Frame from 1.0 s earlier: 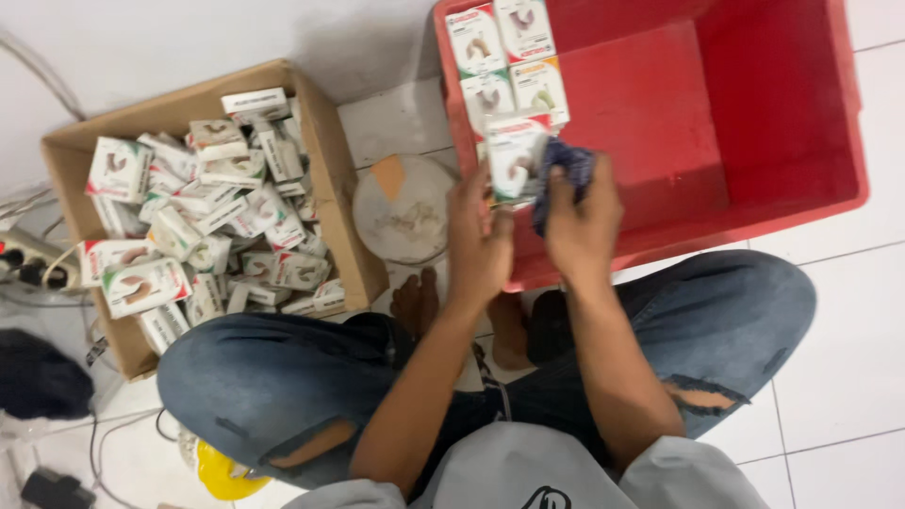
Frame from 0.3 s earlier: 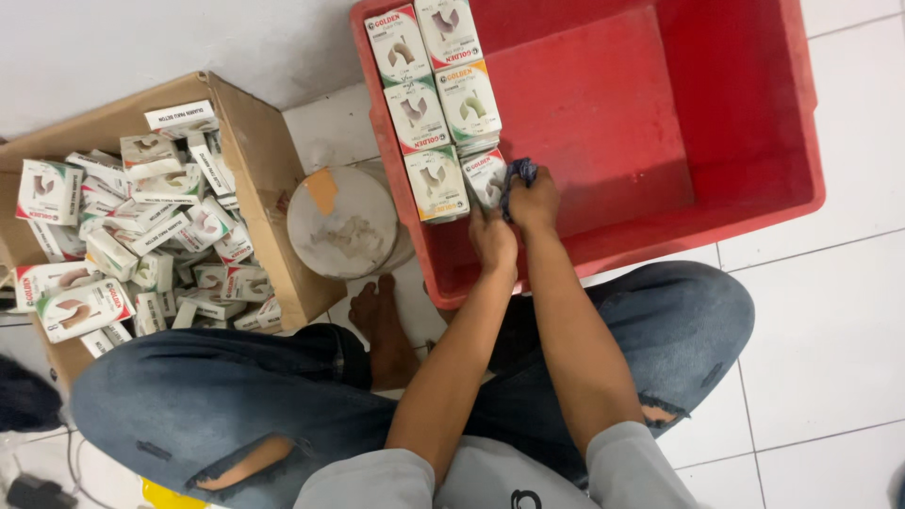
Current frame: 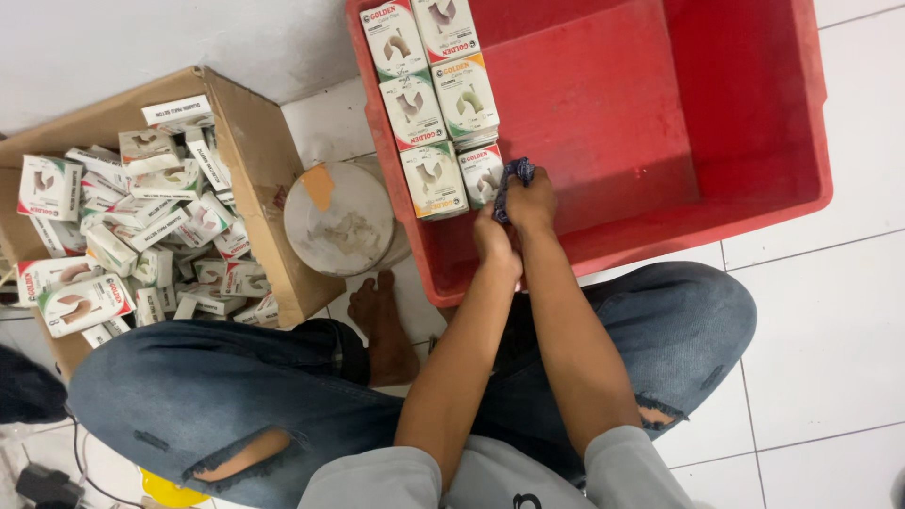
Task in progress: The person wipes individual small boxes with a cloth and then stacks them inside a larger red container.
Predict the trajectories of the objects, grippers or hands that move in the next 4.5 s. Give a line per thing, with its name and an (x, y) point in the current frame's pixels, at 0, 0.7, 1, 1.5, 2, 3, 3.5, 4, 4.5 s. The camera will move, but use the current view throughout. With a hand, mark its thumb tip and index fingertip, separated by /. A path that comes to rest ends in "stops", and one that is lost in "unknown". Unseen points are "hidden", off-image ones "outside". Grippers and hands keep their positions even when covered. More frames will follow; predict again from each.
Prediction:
dark blue patterned cloth: (515, 180) (535, 169) (406, 189) (151, 229) (159, 222) (248, 241) (330, 249) (304, 209) (317, 226)
small white box with yellow corner: hidden hidden hidden hidden (138, 243) (220, 213) (286, 233) stops
left hand: (501, 198)/(514, 205) (458, 244)/(451, 223) outside (142, 298)/(141, 289) (130, 246)/(121, 240) (218, 248)/(207, 221) (303, 281)/(257, 198) (309, 272)/(261, 192) (203, 268)/(169, 180)
right hand: (512, 176)/(524, 175) (539, 164)/(549, 158) (405, 183)/(414, 174) (137, 223)/(143, 224) (145, 217)/(160, 205) (248, 239)/(243, 219) (326, 249)/(335, 245) (305, 219)/(310, 203) (311, 228)/(322, 214)

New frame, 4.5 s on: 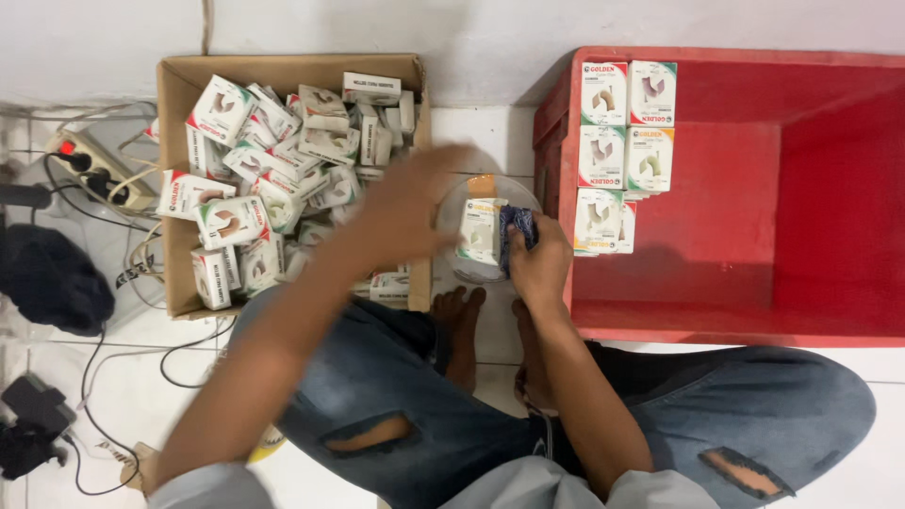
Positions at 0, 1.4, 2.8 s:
dark blue patterned cloth: (518, 229) (487, 218) (534, 227)
small white box with yellow corner: (482, 230) (474, 235) (513, 230)
left hand: (469, 238)/(476, 152) (478, 258)/(469, 205) (513, 261)/(513, 189)
right hand: (511, 229)/(526, 220) (485, 227)/(499, 216) (530, 229)/(541, 236)

